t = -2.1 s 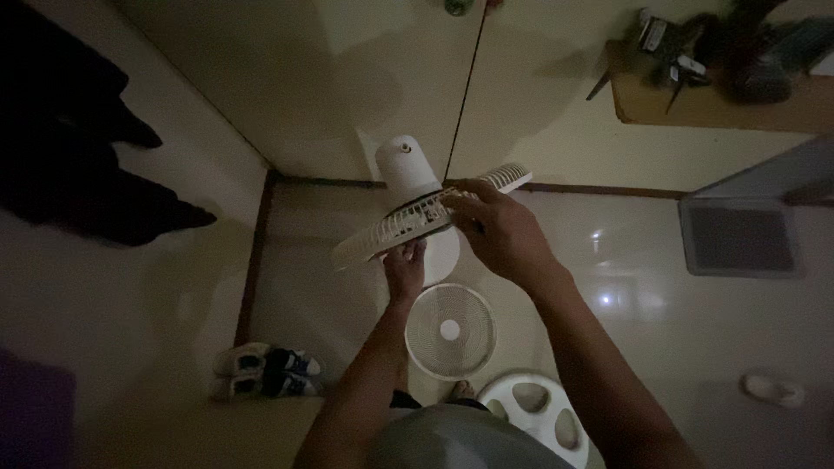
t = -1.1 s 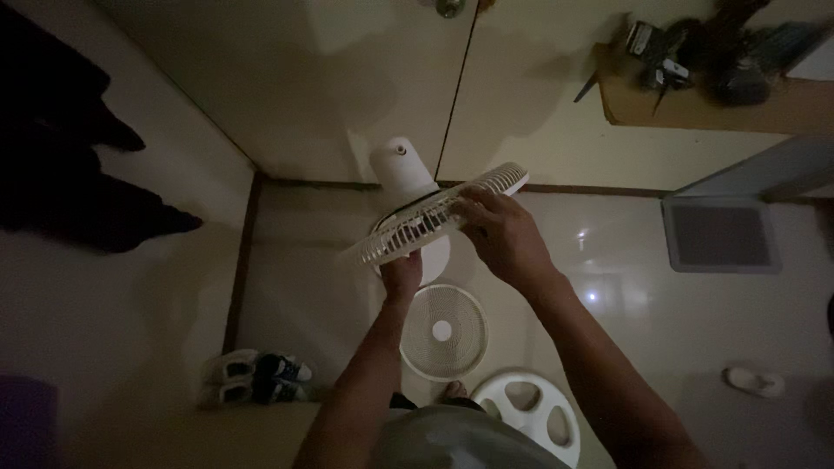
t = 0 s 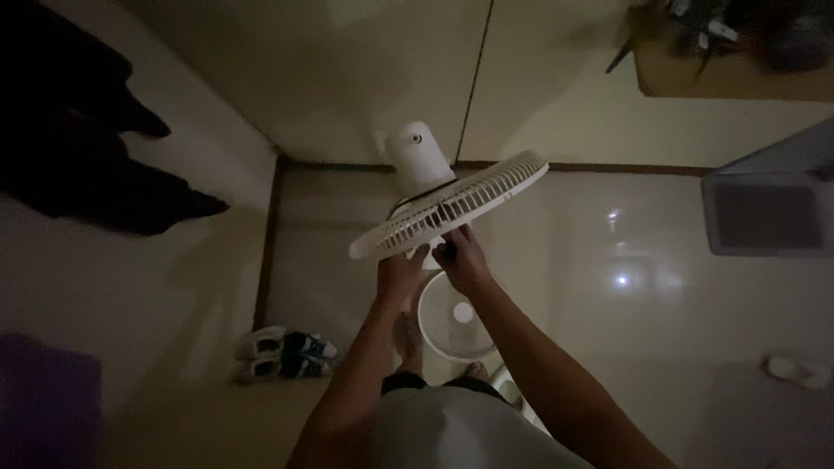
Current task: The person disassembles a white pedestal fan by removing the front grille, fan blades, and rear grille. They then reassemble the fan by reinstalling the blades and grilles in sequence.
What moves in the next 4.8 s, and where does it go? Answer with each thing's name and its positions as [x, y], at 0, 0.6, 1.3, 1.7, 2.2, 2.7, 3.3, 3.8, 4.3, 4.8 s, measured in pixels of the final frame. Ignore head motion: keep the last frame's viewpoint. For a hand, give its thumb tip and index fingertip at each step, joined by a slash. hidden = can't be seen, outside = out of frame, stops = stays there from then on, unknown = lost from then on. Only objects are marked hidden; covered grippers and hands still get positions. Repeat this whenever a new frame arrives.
left hand: [426, 244]/[415, 234] [412, 238]/[403, 227] [431, 243]/[419, 200] [419, 243]/[416, 206] [430, 256]/[413, 221] [417, 235]/[415, 241] [436, 227]/[427, 220] [435, 230]/[433, 228] [411, 231]/[413, 233] [417, 233]/[416, 233]
right hand: [450, 227]/[447, 221] [442, 226]/[453, 210] [432, 228]/[453, 214] [433, 230]/[455, 207] [435, 224]/[459, 207] [450, 229]/[455, 219] [449, 221]/[440, 229] stops

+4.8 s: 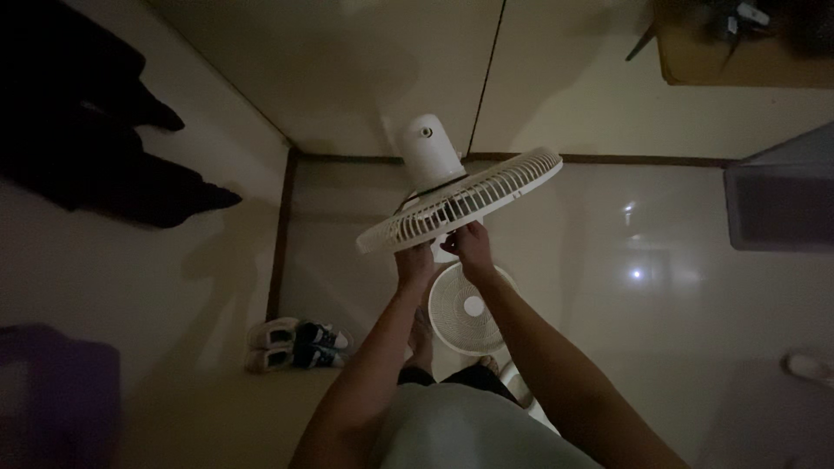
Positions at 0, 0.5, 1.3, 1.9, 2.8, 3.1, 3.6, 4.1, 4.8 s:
left hand: [428, 229]/[427, 228] [421, 221]/[426, 220] [448, 219]/[446, 215] [443, 221]/[451, 223] [442, 217]/[449, 215] [439, 217]/[451, 207] [436, 213]/[447, 201] [438, 211]/[453, 207] [447, 215]/[451, 219]
right hand: [459, 218]/[450, 226] [459, 220]/[451, 227] [460, 217]/[455, 227] [461, 218]/[450, 226] [462, 207]/[450, 217] [456, 212]/[442, 215] [455, 207]/[438, 204] [452, 213]/[438, 214] [477, 225]/[460, 223]

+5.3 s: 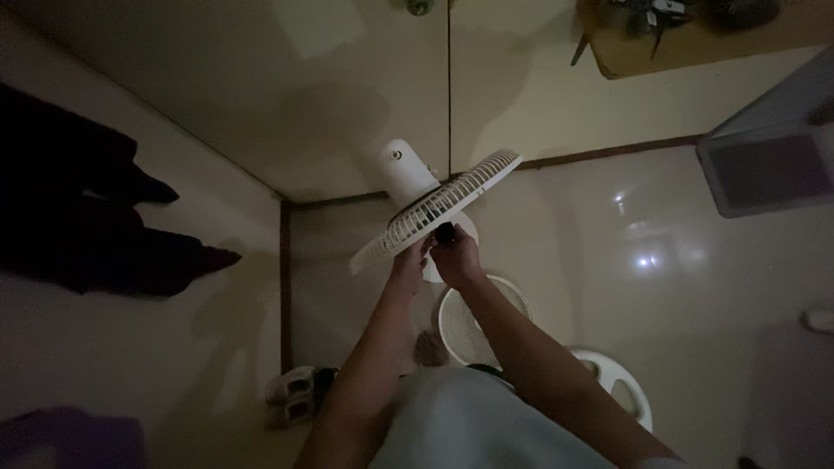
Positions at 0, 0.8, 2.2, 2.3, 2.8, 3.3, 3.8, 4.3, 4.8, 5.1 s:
black blade cap nut: [444, 233] [439, 232] [435, 221] [435, 226] [432, 218] stops
left hand: [423, 226]/[430, 235] [421, 227]/[424, 229] [418, 224]/[425, 227] [419, 222]/[422, 219] stops
right hand: [455, 222]/[440, 226] [449, 230]/[446, 221] [450, 218]/[449, 217] [447, 213]/[430, 220] [446, 211]/[446, 208] [447, 216]/[446, 213] [454, 215]/[440, 220] [449, 210]/[433, 217] [455, 214]/[432, 217] [452, 210]/[440, 211]

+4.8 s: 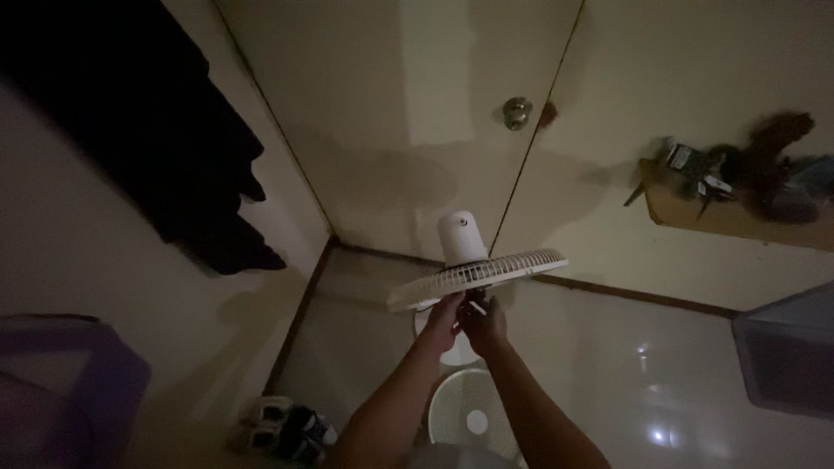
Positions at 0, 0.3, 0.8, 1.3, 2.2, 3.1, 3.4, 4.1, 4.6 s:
right hand: [493, 298]/[471, 294] [492, 294]/[480, 291] [492, 295]/[468, 296] [476, 295]/[467, 293] [480, 294]/[479, 290] [488, 286]/[469, 285] [480, 291]/[466, 292] stops

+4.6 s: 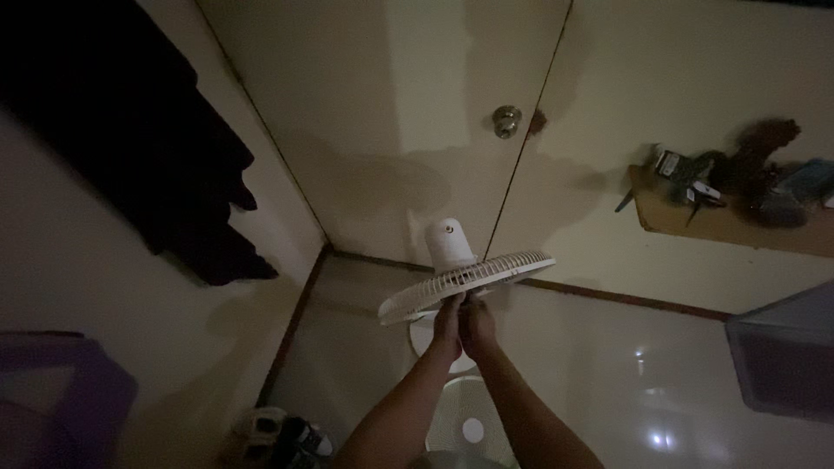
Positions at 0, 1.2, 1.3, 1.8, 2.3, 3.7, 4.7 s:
black blade cap nut: [469, 300] [473, 305] [475, 307] [474, 305] [472, 302] [458, 314] [458, 314]
translucent dark fan blades: [467, 293] [466, 298] [466, 299] [467, 298] [467, 297] [454, 313] [454, 313]
left hand: [459, 292]/[460, 295] [462, 297]/[465, 297] [463, 298]/[462, 298] [461, 297]/[466, 299] [463, 296]/[465, 299] [434, 329]/[443, 330] [427, 389]/[432, 393]
right hand: [472, 295]/[455, 299] [469, 304]/[465, 303] [462, 305]/[466, 300] [468, 304]/[462, 302] [476, 301]/[466, 303] [519, 331]/[489, 322] [505, 402]/[499, 411]

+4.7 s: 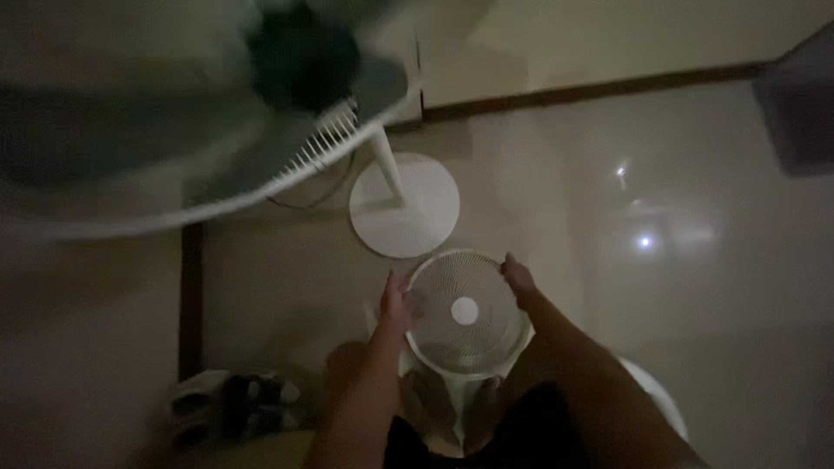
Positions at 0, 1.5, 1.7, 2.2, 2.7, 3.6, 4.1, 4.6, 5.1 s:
white pedestal fan with rear grille: [261, 130] [261, 130] [261, 130] [261, 130] [261, 130] [261, 130] [352, 52] [368, 99] [356, 71]
white round front grille: [465, 311] [459, 261] [449, 223] [393, 139] [331, 45] [325, 38] [308, 36] [316, 62] [311, 51]
left hand: [390, 267]/[404, 270] [340, 248]/[353, 257] [313, 235]/[329, 242] [212, 207]/[259, 214] [131, 159]/[201, 171] [131, 125]/[187, 129] [128, 117]/[187, 121] [157, 148]/[191, 129] [133, 119]/[170, 109]
right hand: [505, 253]/[500, 266] [582, 247]/[580, 223] [603, 167]/[593, 167] [603, 1]/[550, 49] outside outside outside outside outside

